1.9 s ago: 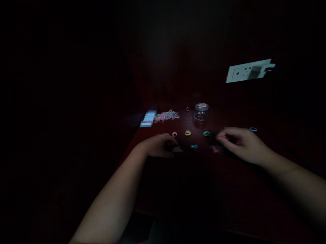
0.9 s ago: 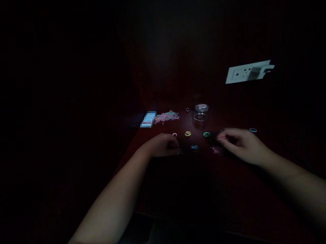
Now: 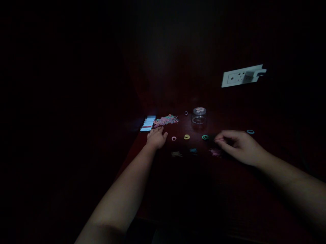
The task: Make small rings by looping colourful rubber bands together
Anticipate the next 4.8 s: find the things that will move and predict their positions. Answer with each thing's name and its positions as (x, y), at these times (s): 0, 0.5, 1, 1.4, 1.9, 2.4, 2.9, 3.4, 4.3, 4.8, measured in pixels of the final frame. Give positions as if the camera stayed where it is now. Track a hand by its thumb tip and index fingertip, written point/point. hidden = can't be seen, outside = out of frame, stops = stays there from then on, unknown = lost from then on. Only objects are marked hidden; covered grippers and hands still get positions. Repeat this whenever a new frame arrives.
purple rubber band: hidden hidden (174, 129) (209, 136) (210, 143) stops
left hand: (167, 132)/(164, 127) (167, 132)/(165, 128) (172, 130)/(171, 129) (204, 137)/(202, 137) (207, 145)/(206, 144) (204, 144)/(206, 141) (207, 144)/(207, 142) (206, 144)/(207, 146) stops
right hand: (216, 142)/(217, 146) (245, 117)/(241, 122) (247, 117)/(240, 122) (215, 142)/(212, 138) (213, 143)/(211, 144) (213, 144)/(213, 149) stops

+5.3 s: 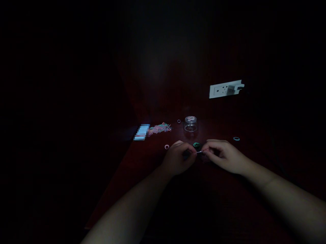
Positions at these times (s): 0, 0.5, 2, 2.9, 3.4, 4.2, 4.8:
purple rubber band: (200, 152) (199, 153) (199, 153) (200, 153) (211, 143) (222, 142) (228, 147)
right hand: (203, 152)/(204, 156) (203, 152)/(205, 157) (204, 152)/(205, 157) (205, 153)/(206, 158) (214, 144)/(217, 147) (226, 143)/(228, 145) (231, 148)/(231, 149)

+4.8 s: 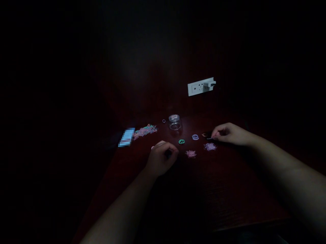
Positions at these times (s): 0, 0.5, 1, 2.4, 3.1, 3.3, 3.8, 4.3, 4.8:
left hand: (177, 151)/(176, 154) (178, 151)/(178, 154) (178, 152)/(179, 155) (145, 140)/(143, 138) (146, 139)/(144, 135) (146, 138)/(146, 135) stops
right hand: (212, 140)/(212, 140) (212, 143)/(212, 143) (212, 145)/(212, 145) (205, 135)/(207, 138) stops

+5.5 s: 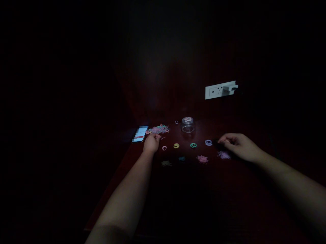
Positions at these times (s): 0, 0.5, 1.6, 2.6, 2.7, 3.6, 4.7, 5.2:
yellow rubber band: hidden hidden hidden hidden (189, 147) (193, 153) stops
left hand: (159, 137)/(159, 138) (157, 135)/(158, 136) (161, 138)/(162, 136) (183, 142)/(184, 141) (187, 146)/(187, 144) (189, 154)/(191, 151) (190, 154)/(189, 155) (190, 155)/(189, 155)
right hand: (219, 143)/(219, 145) (219, 143)/(219, 146) (219, 143)/(220, 145) (204, 147)/(203, 147) (196, 149)/(193, 145) (195, 153)/(198, 157) stops

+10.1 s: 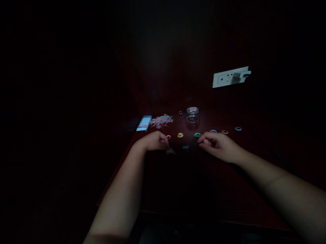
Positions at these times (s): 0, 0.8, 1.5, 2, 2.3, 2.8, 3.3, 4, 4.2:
left hand: (167, 149)/(169, 149) (156, 133)/(158, 131) (160, 131)/(160, 127) (163, 132)/(164, 128) (166, 131)/(164, 126) (165, 131)/(163, 129) (165, 132)/(165, 129) (192, 141)/(194, 141) (194, 144)/(197, 144)

